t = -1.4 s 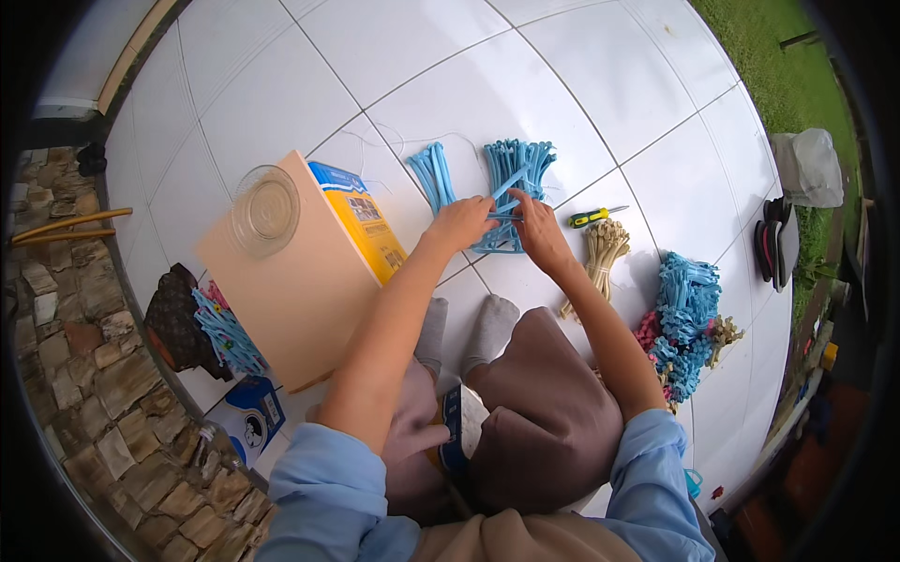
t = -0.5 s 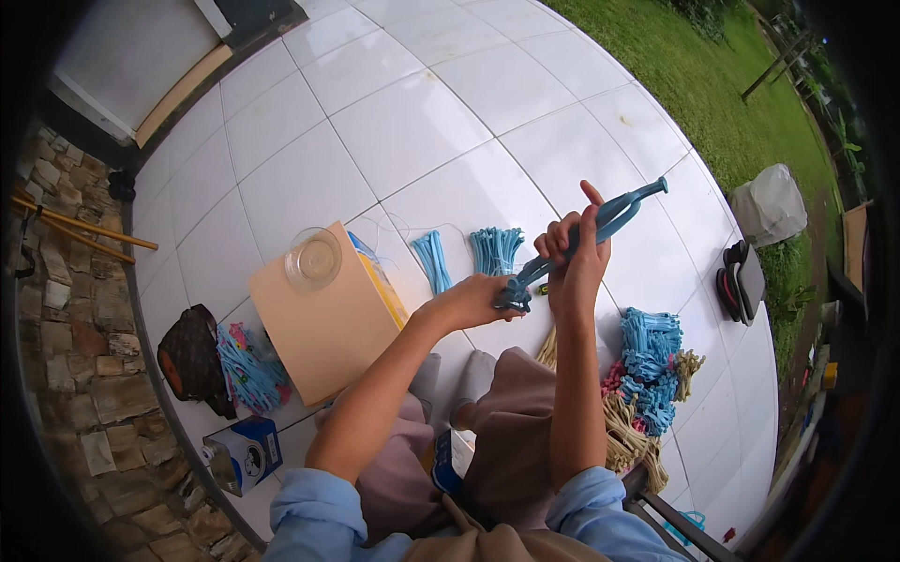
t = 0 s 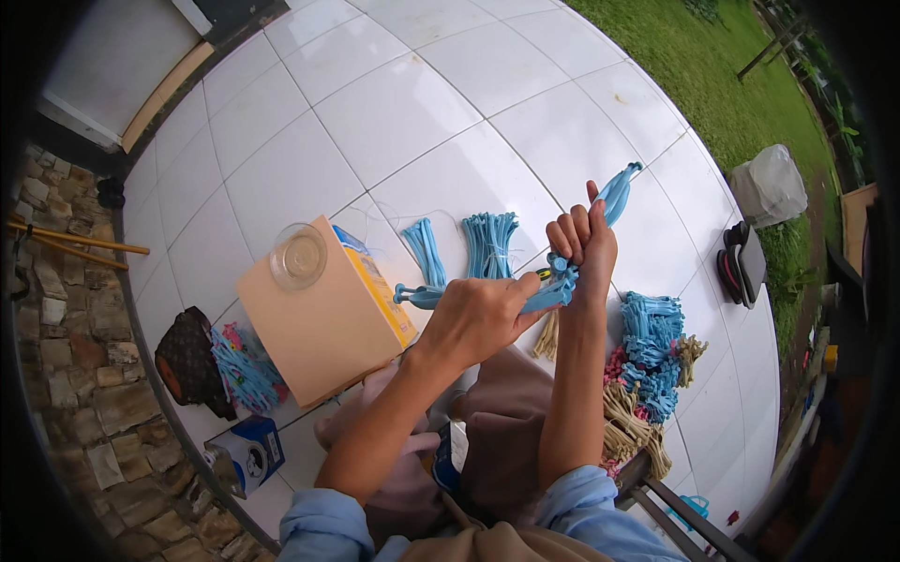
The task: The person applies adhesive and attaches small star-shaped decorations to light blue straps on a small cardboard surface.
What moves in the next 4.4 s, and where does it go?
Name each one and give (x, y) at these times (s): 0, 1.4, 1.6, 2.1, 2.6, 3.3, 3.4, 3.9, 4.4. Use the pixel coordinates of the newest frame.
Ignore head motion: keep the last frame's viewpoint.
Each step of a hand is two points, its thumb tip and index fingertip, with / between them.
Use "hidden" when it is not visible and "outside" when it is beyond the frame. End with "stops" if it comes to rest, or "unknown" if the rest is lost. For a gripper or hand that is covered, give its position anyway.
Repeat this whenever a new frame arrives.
light blue sandal straps: (565, 267) (443, 191) (402, 233) (235, 441) (168, 464) (212, 536) (230, 508) (270, 519) (229, 382)
left hand: (540, 309)/(521, 294) (448, 198)/(451, 195) (381, 244)/(400, 224) (196, 471)/(216, 433) (154, 490)/(185, 504) (262, 484)/(163, 431) (253, 478)/(230, 438) (277, 471)/(255, 451) (273, 437)/(276, 424)
right hand: (605, 200)/(584, 180) (448, 232)/(497, 172) (418, 274)/(467, 202) (294, 481)/(284, 390) (232, 507)/(208, 405) (263, 550)/(118, 488) unknown

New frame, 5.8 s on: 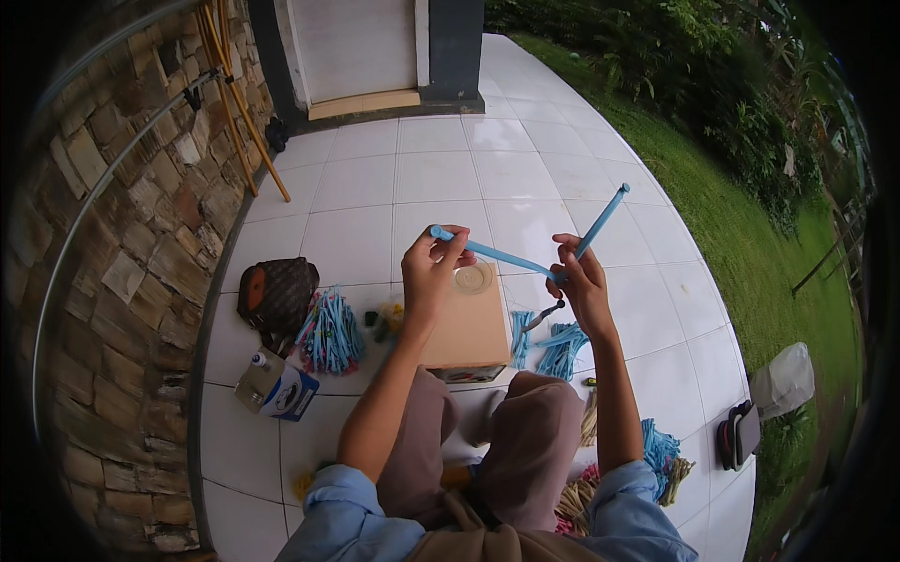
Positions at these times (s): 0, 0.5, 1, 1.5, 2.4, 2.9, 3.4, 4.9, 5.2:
light blue sandal straps: (548, 270) (518, 308) (504, 314) (503, 313) (501, 314) (500, 314) (495, 315) (499, 313) (503, 318)
left hand: (464, 234)/(464, 234) (467, 308)/(458, 307) (452, 326)/(468, 318) (464, 324)/(475, 318) (456, 326)/(475, 319) stops
right hand: (568, 251)/(554, 238) (526, 296)/(525, 288) (504, 304)/(508, 299) (503, 303)/(506, 299) (503, 304)/(512, 290) (505, 313)/(501, 300) (501, 301)/(481, 287) (511, 315)/(504, 300) (512, 325)/(521, 309)

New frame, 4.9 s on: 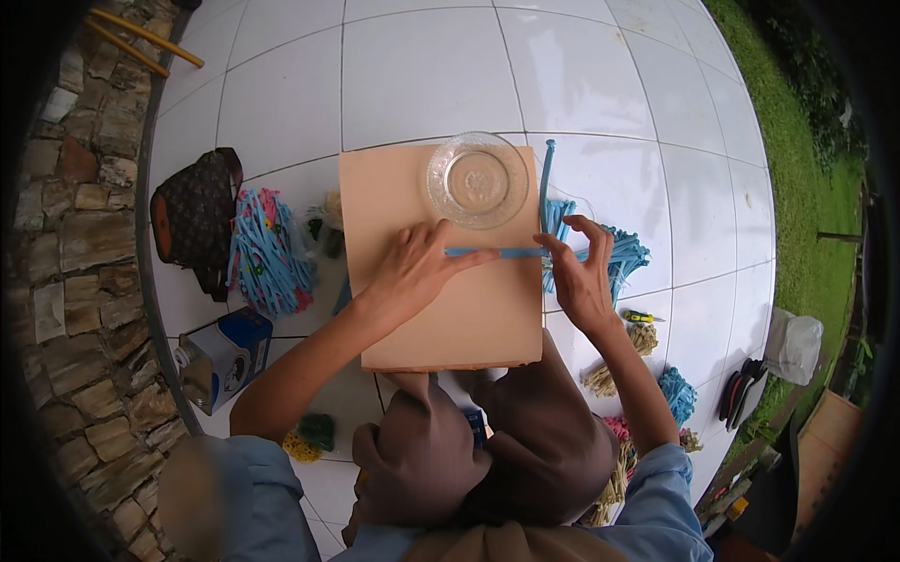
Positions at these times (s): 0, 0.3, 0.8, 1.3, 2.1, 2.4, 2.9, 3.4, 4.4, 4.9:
light blue sandal straps: (533, 253) (538, 253) (746, 364) outside outside outside outside (601, 559) (617, 294) (524, 239)
left hand: (454, 271)/(491, 253) (453, 273)/(491, 255) (513, 361)/(629, 420) outside outside/(601, 550) outside outside/(575, 544) outside (524, 293)/(532, 270) (448, 259)/(478, 243)
right hand: (554, 256)/(547, 234) (551, 260)/(570, 232) (751, 397)/(790, 310) unknown

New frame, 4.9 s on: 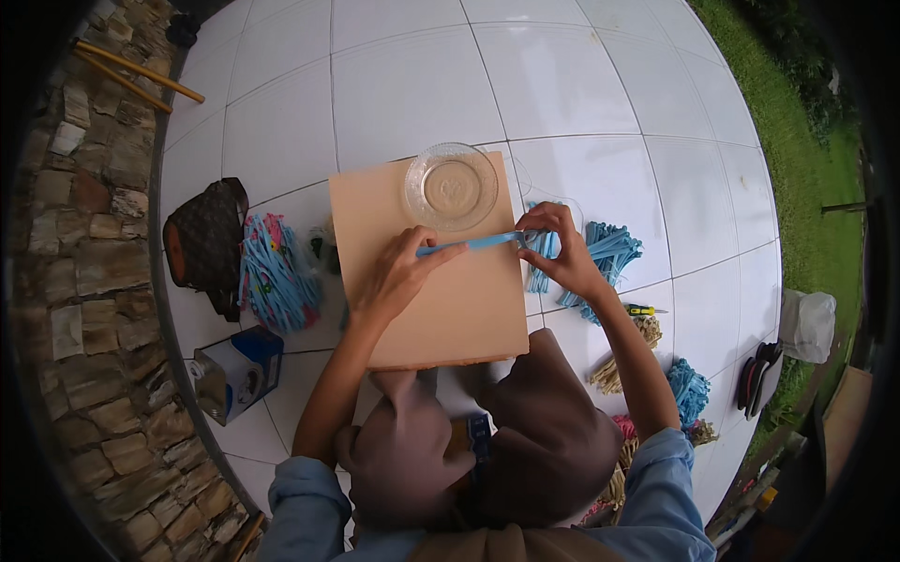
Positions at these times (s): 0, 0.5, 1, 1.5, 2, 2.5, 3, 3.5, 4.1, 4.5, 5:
light blue sandal straps: (503, 239) (498, 239) (500, 240) (499, 239) (493, 240) (496, 243) (500, 242) (506, 240) (553, 306) outside (313, 296)
left hand: (435, 264)/(460, 247) (437, 267)/(463, 243) (438, 267)/(462, 243) (441, 268)/(466, 244) (439, 265)/(466, 244) (444, 267)/(468, 244) (445, 267)/(466, 243) (443, 264)/(468, 242) (450, 312)/(441, 305) outside/(159, 451) (339, 323)/(328, 308)
right hand: (520, 254)/(532, 213) (521, 261)/(530, 227) (517, 272)/(531, 241) (523, 267)/(524, 239) (522, 233)/(469, 193) (532, 246)/(497, 220) (533, 253)/(494, 240) (546, 242)/(536, 217) (638, 296)/(669, 281) unknown

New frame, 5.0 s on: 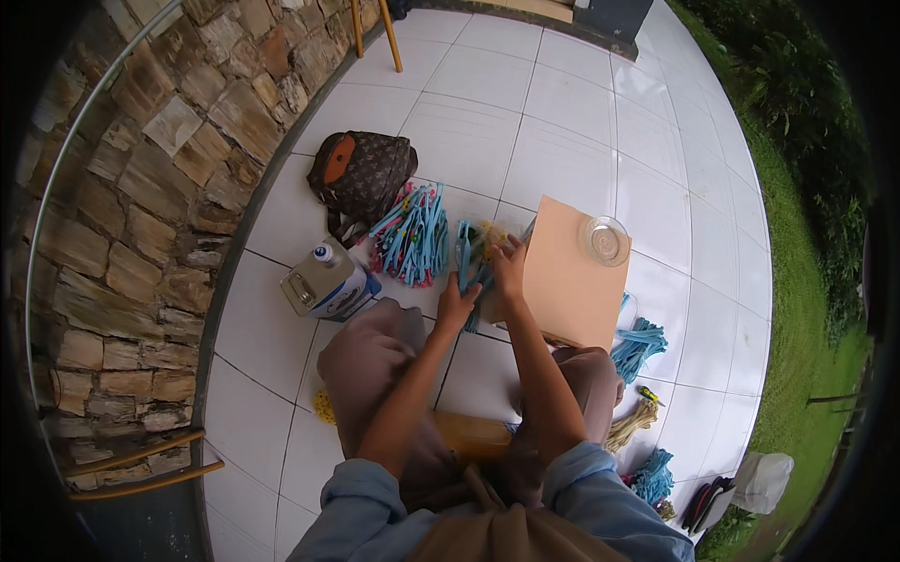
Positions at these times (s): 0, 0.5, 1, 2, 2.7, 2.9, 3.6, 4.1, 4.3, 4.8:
light blue sandal straps: (467, 260) (480, 288) hidden hidden hidden hidden hidden hidden hidden hidden
clear plastic bag of yellow decorations: (491, 239) (491, 239) (492, 234) (524, 230) (554, 272) (543, 263) (550, 246) (547, 246) (546, 245) (554, 230)
left hand: (476, 288)/(464, 276) (465, 301)/(460, 291) (485, 214)/(492, 207) (512, 176)/(515, 192) (538, 235)/(541, 250) (529, 222)/(534, 235) (555, 227)/(562, 212) (548, 246)/(544, 228) (543, 249)/(543, 228) (546, 239)/(548, 215)
right hand: (487, 247)/(504, 236) (481, 302)/(487, 295) (493, 240)/(500, 235) (541, 209)/(585, 185) (573, 263)/(580, 250) (563, 262)/(572, 244) (573, 230)/(588, 208) (560, 241)/(574, 213) (556, 245)/(570, 213) (576, 237)/(593, 216)

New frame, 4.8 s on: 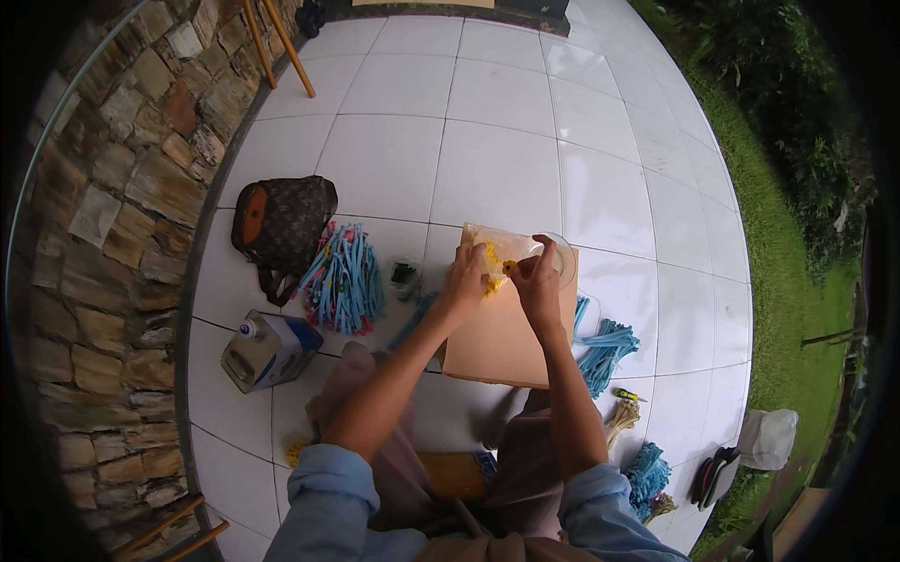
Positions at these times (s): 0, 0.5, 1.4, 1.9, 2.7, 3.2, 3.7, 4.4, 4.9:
small yellow star decoration: (509, 267) (532, 307) (558, 294) (546, 303) (538, 340) stops
small yellow star decoration: (509, 267) (537, 307) (561, 295) (542, 301) (537, 298) (543, 296) (534, 311) (524, 328) (524, 328)
small yellow star decoration: (509, 267) (533, 304) (554, 294) (536, 298) (530, 295) (534, 294) (496, 299) (529, 307) (501, 316)
left hand: (485, 270)/(483, 244) (527, 305)/(525, 298) (556, 304)/(554, 290) (535, 303)/(536, 291) (535, 298)/(534, 289) (531, 297)/(531, 287) (498, 307)/(497, 289) (523, 304)/(519, 300) (499, 309)/(494, 303)
right hand: (518, 267)/(535, 239) (537, 317)/(571, 284) (564, 302)/(593, 289) (560, 301)/(586, 297) (546, 313)/(567, 296) (543, 304)/(568, 289) (535, 313)/(541, 295) (523, 315)/(548, 290) (548, 316)/(558, 300)

